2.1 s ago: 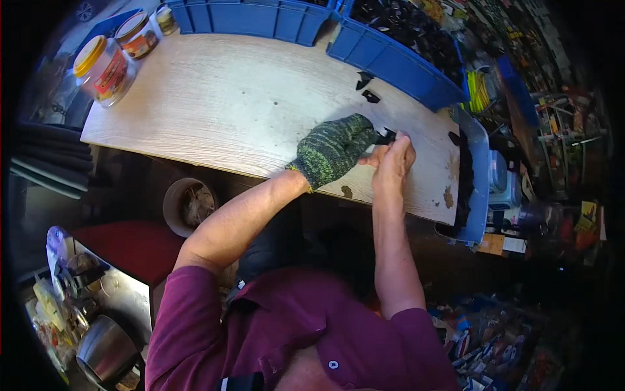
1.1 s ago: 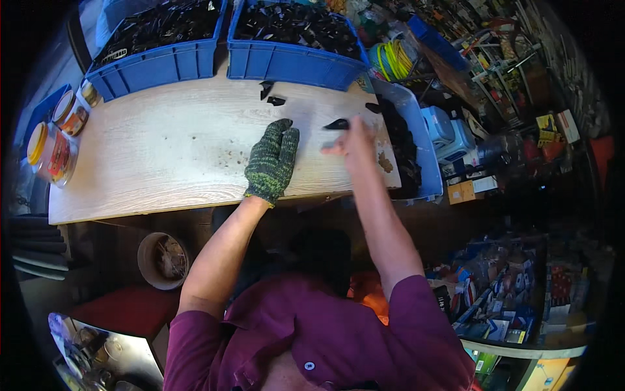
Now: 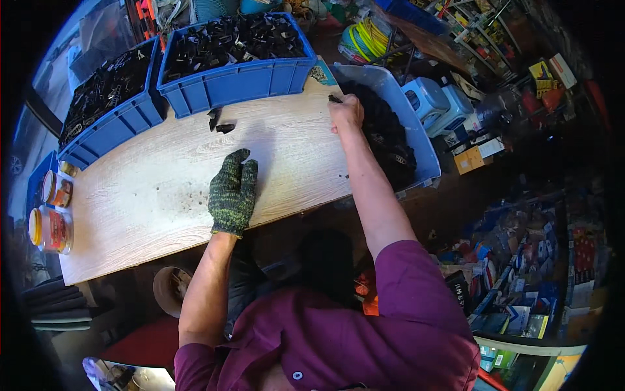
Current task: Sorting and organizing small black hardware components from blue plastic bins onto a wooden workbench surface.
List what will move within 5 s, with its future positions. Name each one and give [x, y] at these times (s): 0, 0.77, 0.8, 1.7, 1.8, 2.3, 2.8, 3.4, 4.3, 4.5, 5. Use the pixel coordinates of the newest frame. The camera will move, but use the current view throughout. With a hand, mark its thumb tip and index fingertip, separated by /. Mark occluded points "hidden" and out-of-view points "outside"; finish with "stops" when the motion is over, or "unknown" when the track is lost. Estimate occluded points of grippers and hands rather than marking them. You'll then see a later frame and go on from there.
assembled black plastic part: [335, 99] [343, 109] [343, 109] hidden hidden hidden hidden hidden hidden hidden hidden
left hand: [248, 166]/[243, 155] [254, 161]/[247, 150] [255, 161]/[247, 150] [145, 94]/[142, 79] [136, 83]/[136, 66] [140, 71]/[135, 66] [112, 80]/[108, 77] [102, 98]/[102, 101] [109, 115]/[103, 106] [113, 99]/[108, 94] [123, 98]/[122, 90]
right hand: [329, 102]/[334, 103] [340, 114]/[347, 115] [340, 114]/[347, 116] [321, 119]/[322, 121] [323, 120]/[323, 122] [327, 121]/[325, 124] [326, 122]/[325, 123] [328, 122]/[326, 125] [329, 121]/[327, 122] stops

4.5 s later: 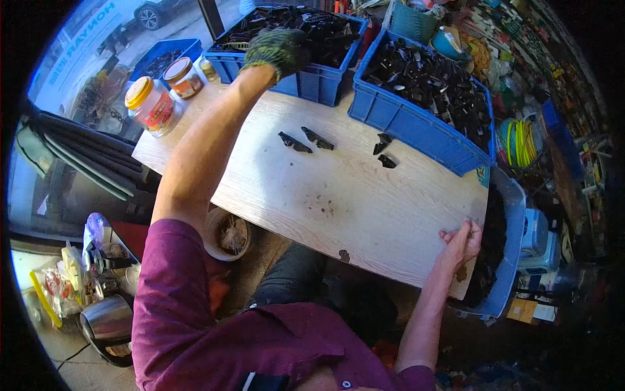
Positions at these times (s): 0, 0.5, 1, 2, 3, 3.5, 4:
long black plastic lever: [295, 144] [295, 144] [295, 144] [295, 144] [286, 149] [293, 156] [300, 163]
left hand: [307, 49]/[303, 39] [316, 55]/[318, 46] [316, 56]/[320, 48] [310, 38]/[309, 24] [282, 159]/[288, 147] [290, 151]/[288, 143] [294, 165]/[290, 154]

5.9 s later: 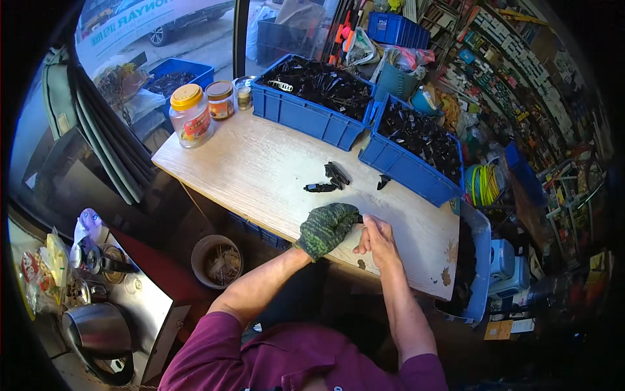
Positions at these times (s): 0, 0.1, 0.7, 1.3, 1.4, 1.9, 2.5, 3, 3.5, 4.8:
small black plastic clip: [360, 219] [361, 219] [368, 224] [372, 221] [372, 221] [375, 228] [446, 232] hidden hidden hidden
small black plastic clip: [381, 185] [381, 185] [381, 185] [381, 185] [381, 185] [381, 185] [381, 185] [381, 185] [384, 185] [371, 223]
long black plastic lever: [319, 188] [319, 188] [328, 194] [363, 224] [363, 225] [371, 228] [446, 228] hidden hidden hidden
long black plastic lever: [333, 178] [333, 178] [333, 178] [333, 178] [333, 178] [333, 178] [334, 188] [343, 193] stops
left hand: [349, 222]/[352, 214] [350, 225]/[356, 215] [317, 202]/[315, 191] [352, 221]/[355, 215] [351, 220]/[354, 215] [361, 227]/[364, 220] [328, 191]/[329, 181] [339, 201]/[339, 191] [338, 202]/[345, 191] [337, 204]/[334, 191]
right hand: [366, 215]/[356, 227] [366, 215]/[356, 227] [375, 220]/[369, 231] [379, 219]/[372, 225] [379, 219]/[372, 226] [380, 223]/[376, 232] [457, 223]/[448, 225] [387, 191]/[389, 199] [384, 191]/[385, 196] [382, 219]/[376, 232]

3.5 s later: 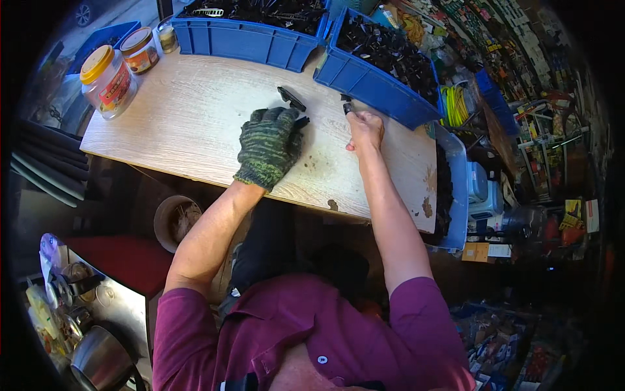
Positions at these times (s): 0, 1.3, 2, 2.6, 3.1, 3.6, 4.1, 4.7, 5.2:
small black plastic clip: [348, 109] [339, 159] [346, 160] [360, 161] [436, 151] hidden hidden hidden hidden
small black plastic clip: [346, 98] [346, 98] [346, 98] [346, 98] [346, 98] [345, 103] [345, 109] [348, 128] [351, 146]
long black plastic lever: [292, 99] [292, 99] [292, 99] [300, 111] [307, 121] [309, 122] [308, 117] [300, 116] [314, 126]
long black plastic lever: [301, 123] [300, 125] [338, 161] [350, 157] [431, 151] hidden hidden hidden hidden
left hand: [294, 134]/[301, 120] [293, 136]/[288, 121] [326, 159]/[330, 152] [309, 121]/[313, 102] [299, 123]/[298, 115] [304, 125]/[298, 119] [307, 118]/[303, 98] [315, 160]/[315, 147] [305, 136]/[300, 124]
right hand: [347, 114]/[348, 119] [350, 149]/[345, 165] [354, 154]/[349, 160] [374, 152]/[364, 165] [410, 130]/[402, 140] [343, 97]/[347, 105] [350, 111]/[347, 118] [329, 141]/[321, 152] [358, 142]/[348, 145]

